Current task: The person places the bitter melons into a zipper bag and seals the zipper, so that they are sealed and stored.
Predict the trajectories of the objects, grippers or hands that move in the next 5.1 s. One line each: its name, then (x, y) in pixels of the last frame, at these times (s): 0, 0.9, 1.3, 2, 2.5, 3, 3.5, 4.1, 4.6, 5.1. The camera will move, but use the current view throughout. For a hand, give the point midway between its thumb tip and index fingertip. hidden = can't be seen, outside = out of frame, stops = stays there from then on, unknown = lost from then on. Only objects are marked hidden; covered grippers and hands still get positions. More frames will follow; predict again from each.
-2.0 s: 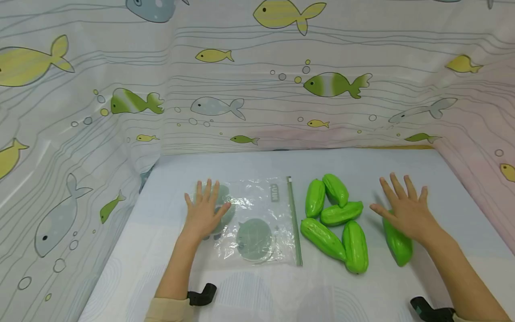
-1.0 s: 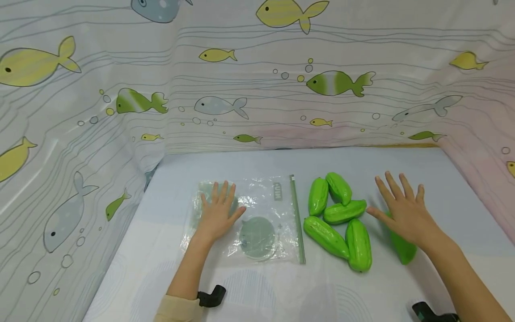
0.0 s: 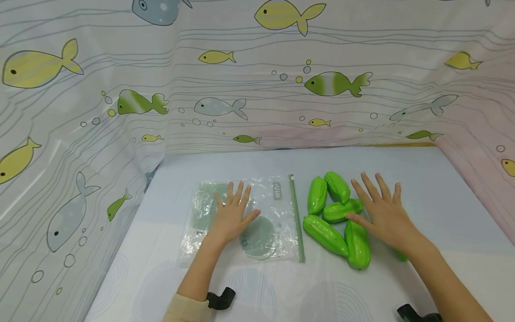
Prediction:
right hand: (346, 199) (325, 202) (317, 204) (309, 208) (305, 212) (303, 216) (303, 217) unknown

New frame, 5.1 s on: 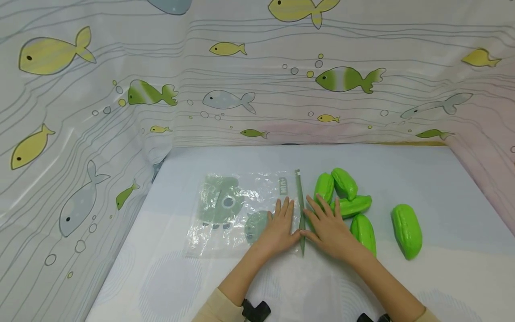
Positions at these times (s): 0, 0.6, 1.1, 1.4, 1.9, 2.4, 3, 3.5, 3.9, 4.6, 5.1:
right hand: (298, 221) (299, 222) (296, 222) (294, 223) (289, 225) (291, 231) (297, 239) (298, 239) (299, 235) (299, 234) (299, 230)

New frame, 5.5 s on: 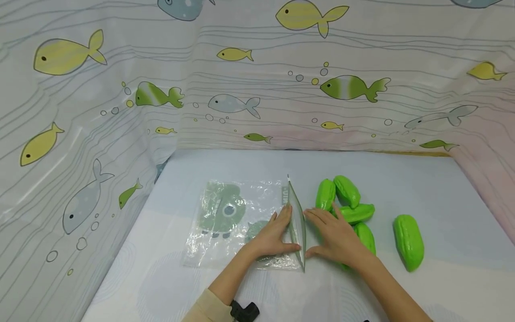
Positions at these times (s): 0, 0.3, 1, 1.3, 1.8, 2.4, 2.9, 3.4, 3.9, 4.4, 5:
green bitter melon: (335, 241) (335, 241) (335, 241) (335, 241) (335, 241) (337, 247) (329, 245) (323, 247) (328, 235) (330, 226) (325, 219)
right hand: (302, 235) (304, 234) (318, 231) (324, 233) (328, 237) (330, 238) (322, 244) (318, 244) (323, 232) (325, 223) (321, 216)

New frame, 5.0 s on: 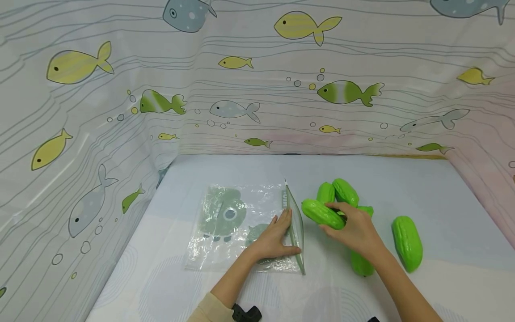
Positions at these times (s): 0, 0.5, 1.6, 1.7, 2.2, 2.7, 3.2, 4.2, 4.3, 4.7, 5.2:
green bitter melon: (323, 215) (322, 212) (314, 213) (313, 213) (305, 215) (307, 217) (309, 219) (301, 230) (300, 230) (300, 231) (296, 228)
right hand: (321, 217) (320, 215) (310, 216) (310, 217) (302, 218) (304, 220) (305, 222) (301, 220) (301, 219) (301, 227) (297, 228)

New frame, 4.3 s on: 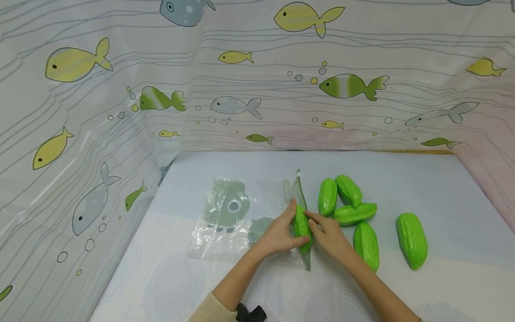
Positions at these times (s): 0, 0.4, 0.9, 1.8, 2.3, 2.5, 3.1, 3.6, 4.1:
green bitter melon: (302, 227) (301, 228) (298, 224) (277, 231) stops
right hand: (303, 216) (303, 224) (299, 225) (299, 226) (299, 229) (301, 230) (313, 231) (329, 233) (340, 232)

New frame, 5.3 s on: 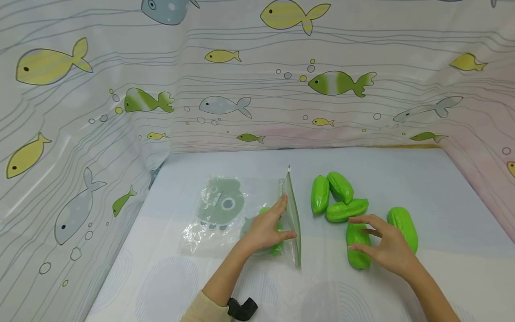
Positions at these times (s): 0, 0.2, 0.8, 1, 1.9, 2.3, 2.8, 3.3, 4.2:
green bitter melon: (358, 244) (358, 244) (358, 243) (361, 243) (370, 238) (377, 231) (374, 225) (371, 219) (357, 213)
right hand: (346, 237) (348, 237) (351, 244) (355, 242) (372, 242) (378, 236) (375, 229) (372, 224) (359, 219)

